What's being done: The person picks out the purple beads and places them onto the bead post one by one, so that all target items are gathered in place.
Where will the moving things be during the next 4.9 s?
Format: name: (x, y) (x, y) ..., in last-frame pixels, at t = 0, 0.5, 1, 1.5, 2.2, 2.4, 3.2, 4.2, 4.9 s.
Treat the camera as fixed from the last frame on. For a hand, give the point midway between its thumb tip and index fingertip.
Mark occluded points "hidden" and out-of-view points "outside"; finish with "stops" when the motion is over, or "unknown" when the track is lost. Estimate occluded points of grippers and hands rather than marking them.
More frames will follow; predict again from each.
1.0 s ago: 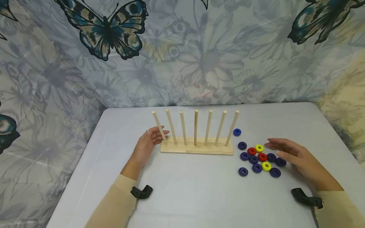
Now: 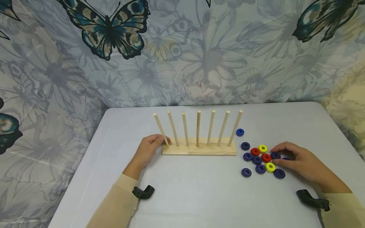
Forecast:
purple bead: (275, 156) (276, 153) (279, 146) (275, 141) (267, 133) (262, 134) (243, 126) (214, 117) (203, 113)
right hand: (279, 156) (279, 152) (283, 145) (279, 141) (271, 134) (267, 137) (247, 129) (217, 120) (206, 116)

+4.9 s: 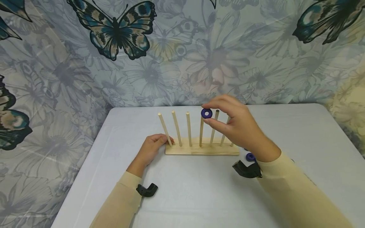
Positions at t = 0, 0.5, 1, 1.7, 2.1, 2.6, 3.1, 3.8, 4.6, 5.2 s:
purple bead: (206, 113) (204, 111) (202, 112) (201, 143) stops
right hand: (210, 115) (208, 113) (205, 115) (209, 107) (211, 109) (226, 102) (241, 99) (272, 101) (292, 115) (308, 133)

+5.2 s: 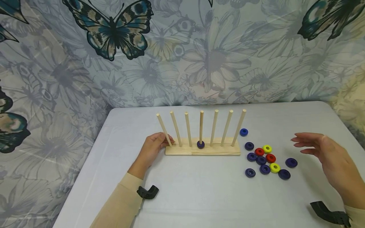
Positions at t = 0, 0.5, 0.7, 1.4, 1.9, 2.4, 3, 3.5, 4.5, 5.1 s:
purple bead: (291, 163) (291, 163) (291, 163) (291, 163) (291, 162) (292, 161) (291, 155) (283, 140) (255, 128) (240, 125)
right hand: (311, 135) (312, 151) (306, 155) (296, 163) (295, 164) (297, 162) (298, 157) (289, 141) (263, 129) (247, 126)

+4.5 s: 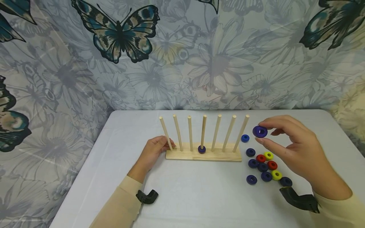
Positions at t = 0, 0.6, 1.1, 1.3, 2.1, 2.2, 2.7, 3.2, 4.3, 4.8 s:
purple bead: (260, 132) (245, 128) (232, 127) (228, 126) (216, 119) (214, 119) (207, 117) (206, 116) (202, 147) (202, 147)
right hand: (267, 134) (251, 130) (237, 129) (234, 127) (220, 122) (220, 121) (212, 119) stops

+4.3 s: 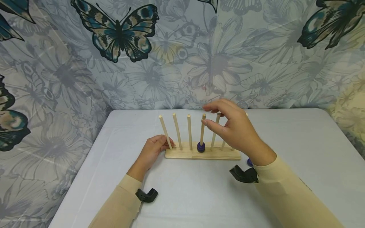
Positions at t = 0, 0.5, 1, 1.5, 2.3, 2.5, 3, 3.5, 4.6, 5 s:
right hand: (209, 117) (212, 116) (219, 116) (232, 112) (265, 117) (268, 122) (281, 131) (292, 145) (285, 170) (283, 175)

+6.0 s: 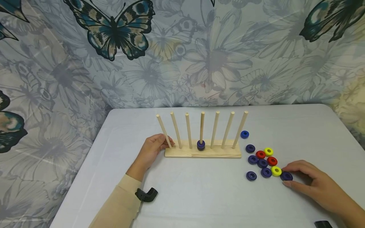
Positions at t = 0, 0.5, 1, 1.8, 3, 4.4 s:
purple bead: (286, 177) (287, 175) (291, 168) (283, 165) (258, 145) (220, 123)
right hand: (289, 177) (290, 175) (295, 169) (289, 168) (264, 148) (227, 124)

